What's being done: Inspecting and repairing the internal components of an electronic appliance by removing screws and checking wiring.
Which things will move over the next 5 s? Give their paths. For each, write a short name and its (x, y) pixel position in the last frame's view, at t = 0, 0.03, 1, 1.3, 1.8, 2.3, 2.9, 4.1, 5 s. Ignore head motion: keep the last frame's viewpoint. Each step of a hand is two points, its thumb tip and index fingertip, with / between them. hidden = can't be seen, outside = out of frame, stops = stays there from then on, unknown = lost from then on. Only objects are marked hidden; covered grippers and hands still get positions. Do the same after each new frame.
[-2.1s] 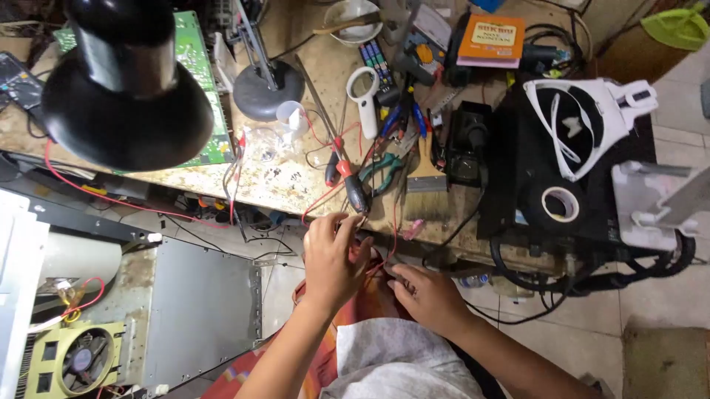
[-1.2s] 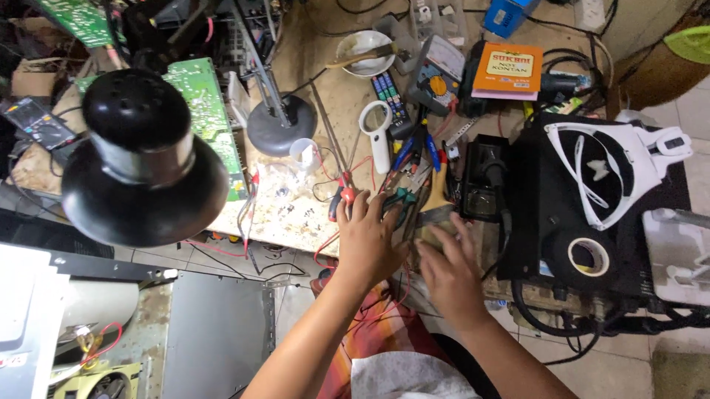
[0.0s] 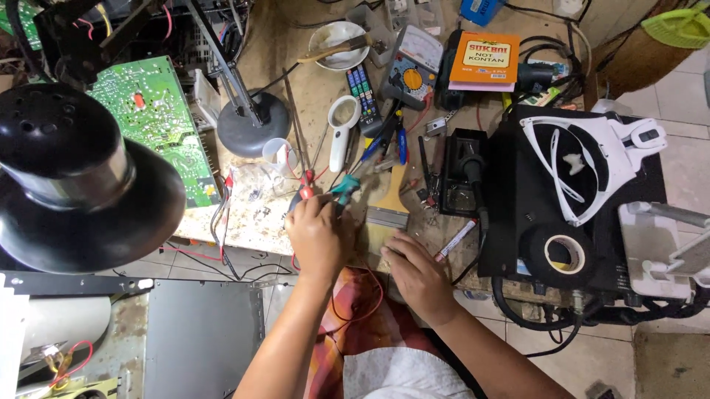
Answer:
left hand: (351, 209)/(340, 212) (348, 207)/(336, 210) (445, 194)/(449, 193) (445, 192)/(444, 193) (449, 188)/(443, 189) (362, 209)/(357, 210) (373, 185)/(377, 189) (447, 191)/(447, 191) (439, 192)/(449, 186)
right hand: (388, 254)/(378, 244) (386, 252)/(376, 243) (393, 260)/(396, 242) (394, 262)/(393, 241) (393, 259)/(397, 241) (395, 257)/(395, 239) (400, 258)/(399, 244) (394, 257)/(396, 243) (395, 260)/(392, 243)

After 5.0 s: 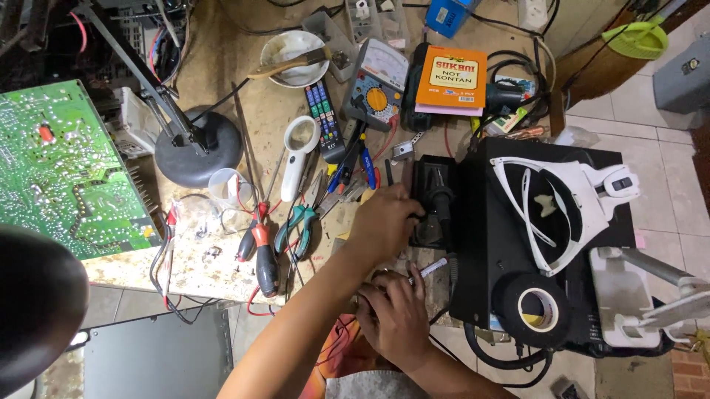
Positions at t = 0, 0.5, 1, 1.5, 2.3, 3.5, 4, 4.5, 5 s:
left hand: (408, 223)/(419, 215) (416, 221)/(416, 220) (425, 218)/(421, 211) (386, 228)/(388, 218) (324, 234)/(320, 239) (175, 296)/(172, 283) (194, 397)/(187, 371) outside outside
right hand: (362, 305)/(358, 286) (365, 308)/(366, 283) (365, 309)/(371, 279) (370, 304)/(369, 283) (362, 308)/(360, 292) (359, 307)/(364, 291) (348, 324)/(352, 311) (202, 341)/(205, 321) (204, 293)/(205, 283)

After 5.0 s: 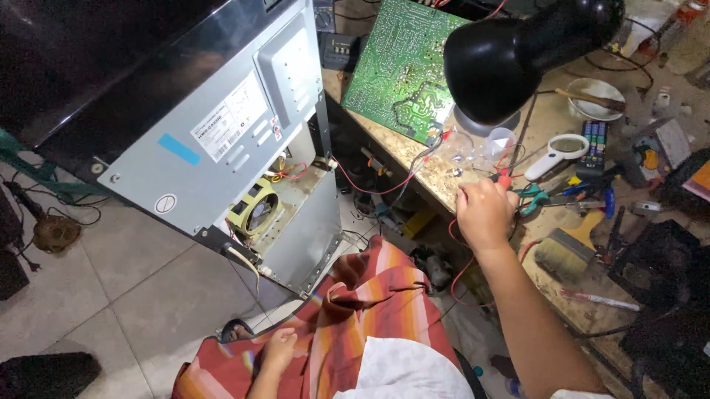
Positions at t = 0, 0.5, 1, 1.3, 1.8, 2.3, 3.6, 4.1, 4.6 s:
left hand: (294, 336)/(293, 331) (278, 337)/(277, 328) (232, 335)/(228, 336) (241, 333)/(234, 339) (245, 330)/(240, 336) stops
right hand: (459, 191)/(462, 187) (444, 188)/(445, 187) (350, 204)/(348, 201) (307, 166)/(308, 166) (296, 164)/(310, 164) (292, 161)/(306, 165) (294, 157)/(307, 166) (300, 159)/(308, 165) (300, 160)/(309, 165)

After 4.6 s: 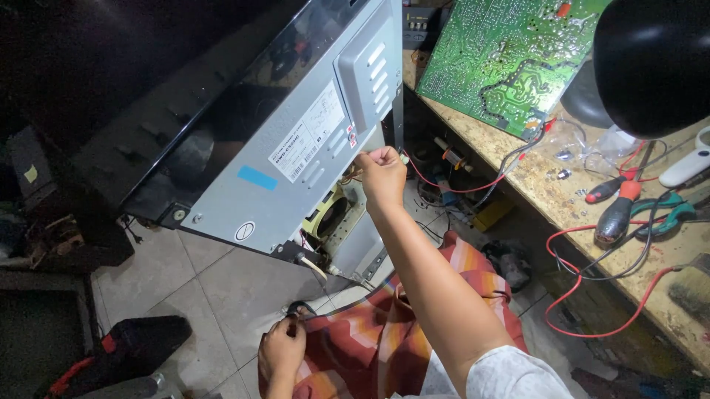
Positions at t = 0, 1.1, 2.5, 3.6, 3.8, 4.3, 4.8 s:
left hand: (299, 323)/(296, 326) (301, 323)/(296, 326) (307, 318)/(301, 323) (525, 249)/(532, 226) (546, 242)/(552, 218) (542, 234)/(550, 219) (539, 241)/(543, 220)
right hand: (362, 154)/(371, 160) (363, 156)/(376, 160) (411, 183)/(401, 164) (628, 251)/(642, 233) (630, 268)/(641, 254) (624, 265)/(632, 256) (618, 267)/(631, 258)

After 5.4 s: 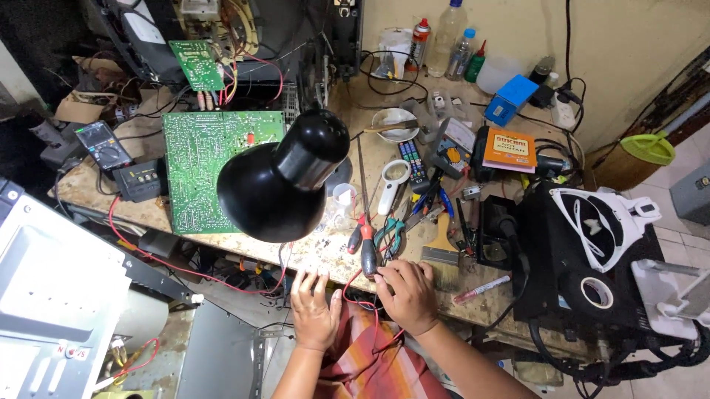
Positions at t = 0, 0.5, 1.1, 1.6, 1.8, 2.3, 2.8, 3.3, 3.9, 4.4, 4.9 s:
left hand: (339, 293)/(326, 273) (340, 295)/(325, 274) (334, 298)/(321, 285) (328, 303)/(323, 301) (310, 308)/(308, 310) outside outside outside outside outside outside
right hand: (380, 278)/(379, 269) (378, 279)/(378, 270) (371, 282)/(370, 270) (356, 279)/(355, 263) (356, 291)/(352, 275) (336, 315)/(334, 306) (128, 336)/(133, 265) (128, 325)/(132, 266) (122, 325)/(129, 268) (310, 276)/(309, 270) (309, 261)/(314, 261)

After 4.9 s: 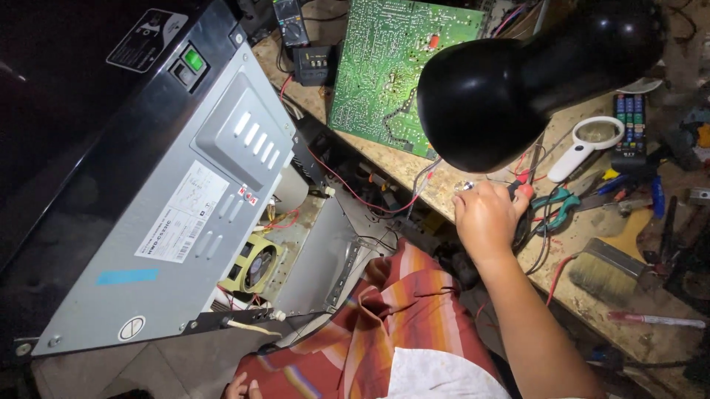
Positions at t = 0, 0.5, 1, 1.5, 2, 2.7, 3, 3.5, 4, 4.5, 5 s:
left hand: (254, 381)/(244, 372) (257, 379)/(248, 373) (255, 387)/(248, 382) (261, 389)/(257, 385) (260, 390)/(260, 390) (261, 391)/(258, 388) (259, 395)/(256, 391) stops
right hand: (457, 197)/(461, 199) (326, 211)/(326, 209) (269, 206)/(269, 203) (273, 203)/(274, 199) (273, 203)/(276, 200) (272, 207)/(274, 206) (272, 203)/(277, 204) (283, 198)/(286, 200) (289, 196)/(282, 198) stops

